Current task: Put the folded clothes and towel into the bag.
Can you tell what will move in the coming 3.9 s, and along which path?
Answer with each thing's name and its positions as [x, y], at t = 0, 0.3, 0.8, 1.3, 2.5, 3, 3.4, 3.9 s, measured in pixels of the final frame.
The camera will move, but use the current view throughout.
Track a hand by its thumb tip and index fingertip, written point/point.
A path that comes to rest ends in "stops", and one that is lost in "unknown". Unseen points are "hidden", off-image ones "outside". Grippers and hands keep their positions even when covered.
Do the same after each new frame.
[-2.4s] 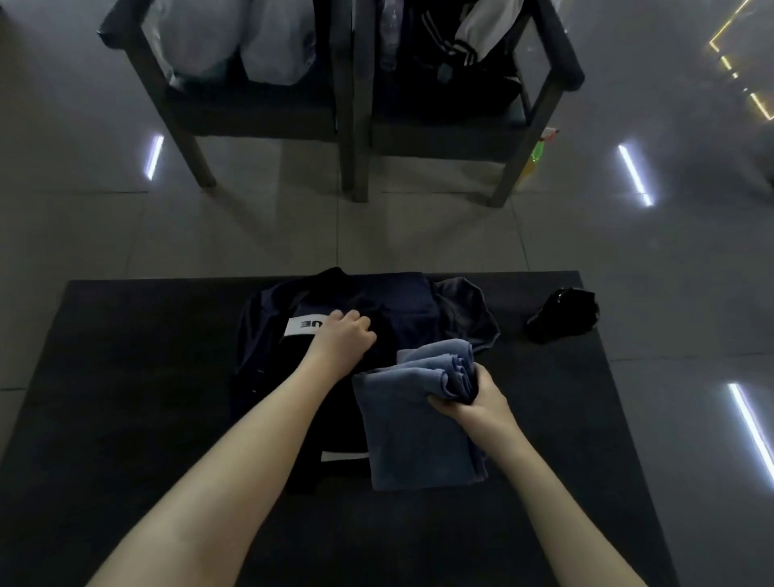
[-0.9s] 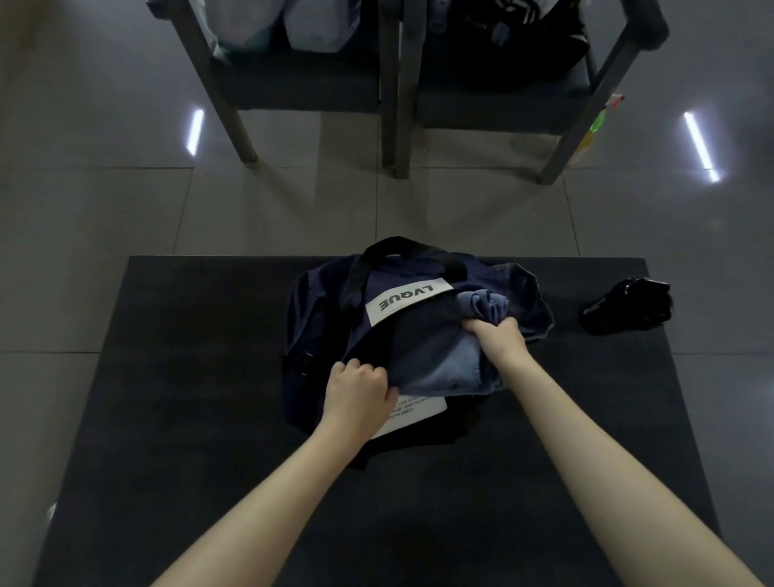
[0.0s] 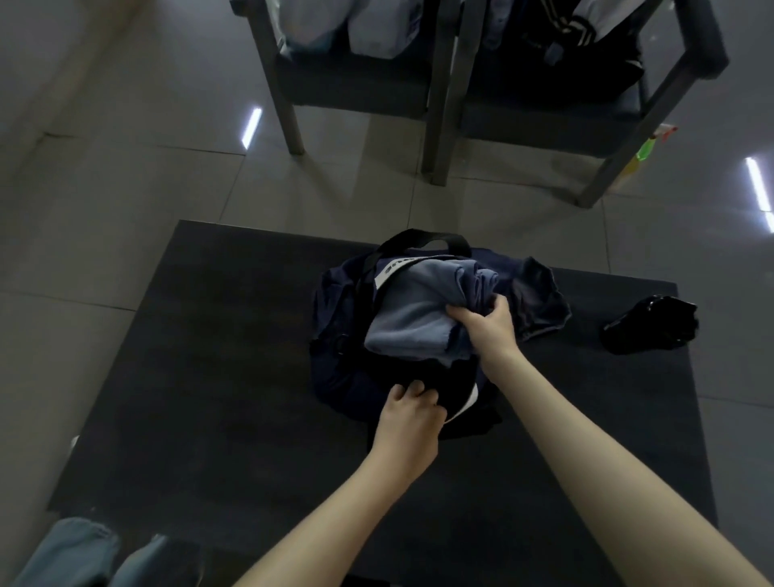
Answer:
navy duffel bag: [405, 336] [407, 339] [417, 332] [422, 326] [430, 329] stops
folded blue jeans: [429, 312] [438, 337] [436, 331] [440, 331] [413, 344] stops
black bottle: [651, 324] [651, 324] [651, 324] [651, 324] [651, 324] [648, 321] [636, 323] [576, 308]
left hand: [421, 462]/[428, 453] [423, 439]/[432, 429] [471, 356]/[466, 316] [480, 345]/[476, 306] [517, 321]/[521, 289] [521, 337]/[531, 315] [505, 337]/[513, 319] [506, 335]/[514, 321]
right hand: [447, 306]/[475, 295] [460, 337]/[481, 312] [500, 316]/[509, 315] [509, 315]/[505, 310] [611, 348]/[613, 335] [654, 324]/[700, 287] [637, 332]/[669, 298] [581, 323]/[602, 284]

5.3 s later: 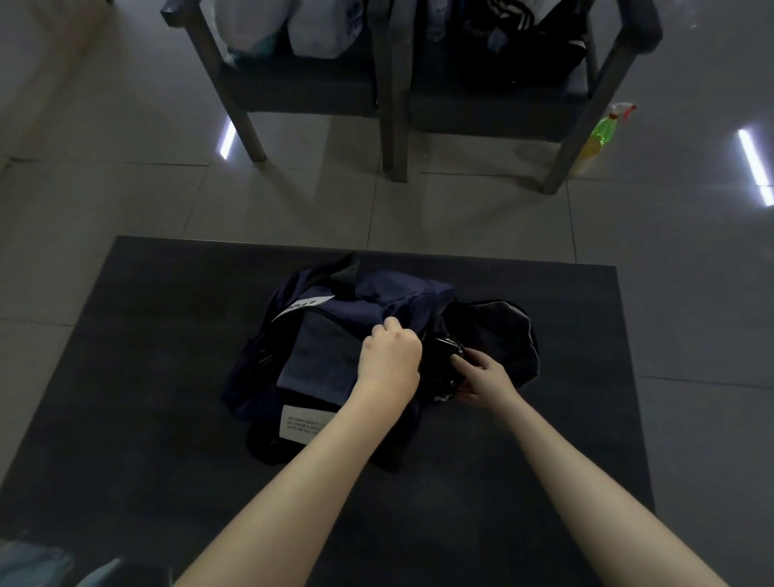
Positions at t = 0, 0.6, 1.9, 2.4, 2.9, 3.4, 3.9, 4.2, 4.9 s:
navy duffel bag: [341, 357] [349, 359] [343, 368] [354, 365] [360, 363] [340, 366] [333, 365] stops
left hand: [402, 355]/[400, 338] [434, 361]/[428, 361] [389, 350]/[394, 343] [251, 361]/[257, 354] [268, 361]/[255, 351] [244, 338]/[238, 351] [213, 323]/[217, 336] [212, 322]/[218, 335] [205, 322]/[210, 335]
right hand: [450, 358]/[456, 350] [455, 358]/[459, 351] [459, 356]/[455, 353] [335, 395]/[338, 364] [298, 377]/[290, 319] [306, 378]/[300, 340] [243, 349]/[262, 334] [242, 381]/[259, 365] [275, 373]/[261, 370]

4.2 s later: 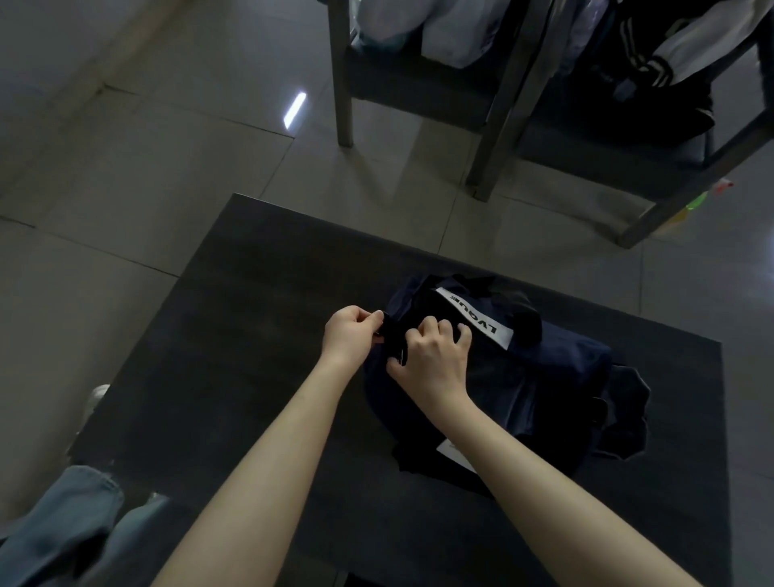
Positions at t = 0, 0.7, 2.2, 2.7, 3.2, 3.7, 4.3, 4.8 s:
left hand: [378, 310]/[380, 324] [370, 308]/[370, 322] [388, 342]/[389, 335] [387, 334]/[388, 327] [396, 343]/[400, 325] [413, 387]/[423, 377] [428, 354]/[433, 350] [420, 370]/[421, 370]
right hand: [394, 373]/[413, 362] [433, 374]/[428, 369] [420, 336]/[421, 337] [436, 350]/[437, 340] [462, 361]/[465, 356] [464, 361]/[473, 359] [486, 375]/[493, 373] [515, 439]/[502, 420]

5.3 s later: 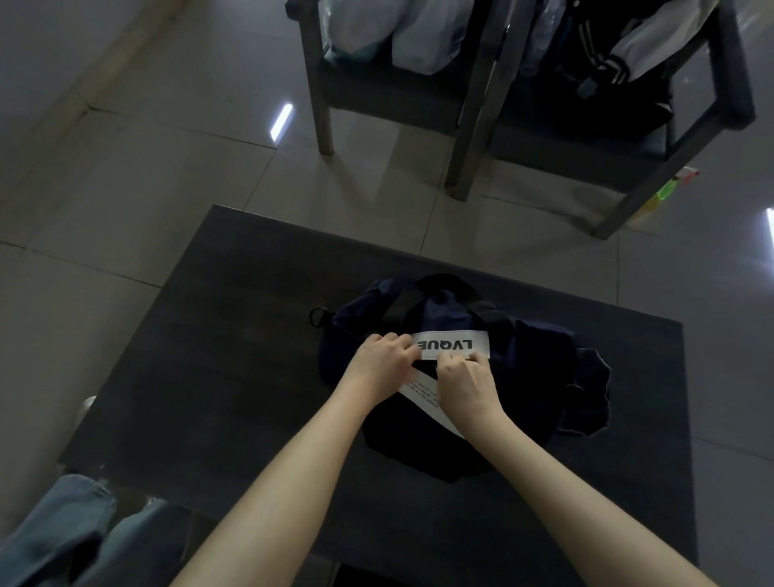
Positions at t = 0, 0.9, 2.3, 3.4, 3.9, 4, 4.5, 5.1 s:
left hand: [408, 361]/[411, 347] [407, 356]/[414, 345] [412, 351]/[415, 341] [464, 397]/[450, 376] [442, 368]/[443, 356] [442, 366]/[443, 355] [438, 359]/[441, 350] [483, 410]/[502, 401]
right hand: [448, 403]/[448, 385] [477, 385]/[480, 374] [460, 428]/[477, 416] [482, 374]/[483, 373] [481, 372]/[487, 375] [489, 372]/[494, 377] [557, 385]/[564, 392] [585, 396]/[585, 402]

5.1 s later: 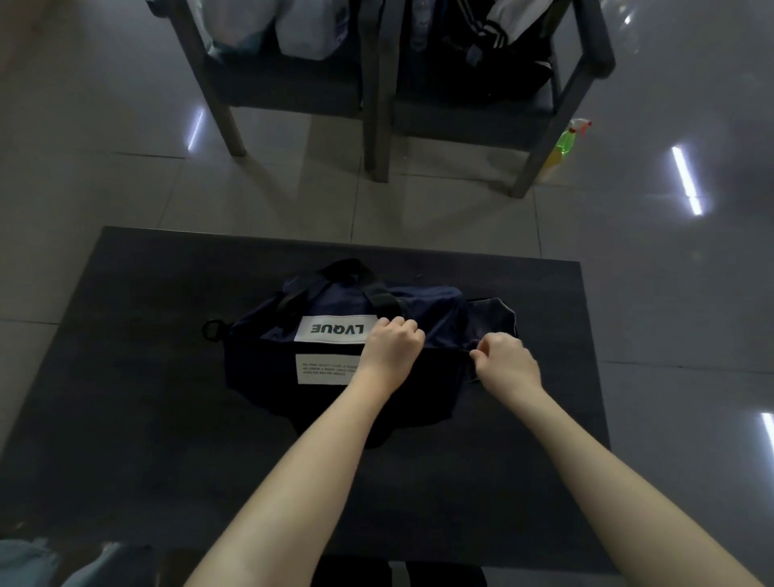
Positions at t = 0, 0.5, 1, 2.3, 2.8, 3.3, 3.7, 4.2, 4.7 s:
navy duffel bag: [353, 351] [354, 352] [356, 355] [390, 380] [381, 395] [388, 402] [399, 446] [394, 446] [404, 449]
left hand: [391, 378]/[402, 365] [444, 351]/[438, 327] [472, 383]/[449, 359] [444, 396]/[440, 394] [429, 449]/[407, 421] [429, 451]/[403, 433] [405, 472]/[392, 468] [414, 482]/[379, 470] [405, 464]/[401, 478]
right hand: [475, 344]/[479, 350] [493, 348]/[493, 354] [527, 366]/[527, 360] [461, 434]/[461, 431] [427, 463]/[426, 457] [479, 407]/[483, 379] [474, 425]/[473, 425] [457, 453]/[458, 435] [465, 447]/[463, 436]

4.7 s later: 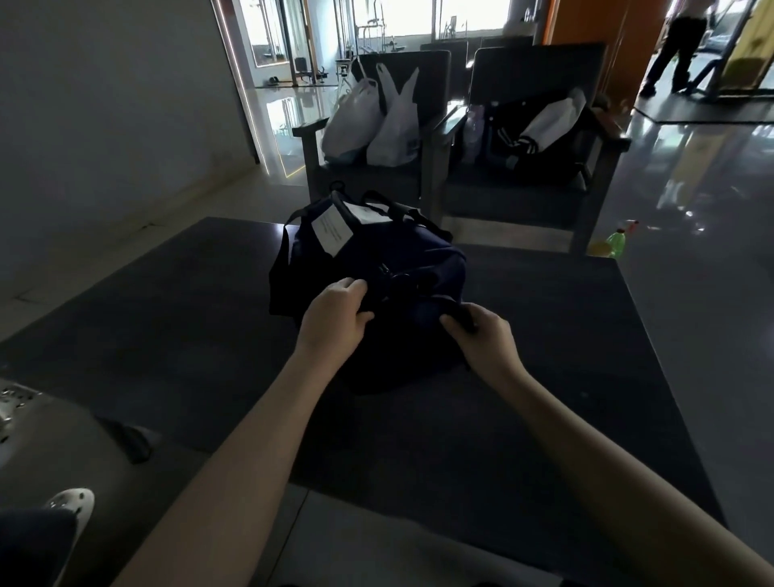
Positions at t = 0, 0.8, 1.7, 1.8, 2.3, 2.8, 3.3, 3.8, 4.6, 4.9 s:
navy duffel bag: [369, 286] [384, 289] [387, 286] [386, 287] [390, 290] [390, 286] [387, 289] stops
left hand: [369, 311]/[358, 309] [402, 307]/[380, 275] [423, 298]/[403, 263] [424, 295]/[402, 263] [421, 286]/[409, 279] [408, 260]/[404, 241] [456, 305]/[434, 279] [446, 280]/[447, 276] [455, 268]/[447, 277] [430, 273]/[427, 271]
right hand: [444, 318]/[446, 314] [477, 347]/[479, 358] [482, 274]/[480, 292] [478, 272]/[476, 291] [466, 283]/[463, 297] [470, 281]/[466, 280] [462, 274]/[458, 283] [481, 279]/[463, 276] [471, 290]/[465, 285] [474, 286]/[471, 278]

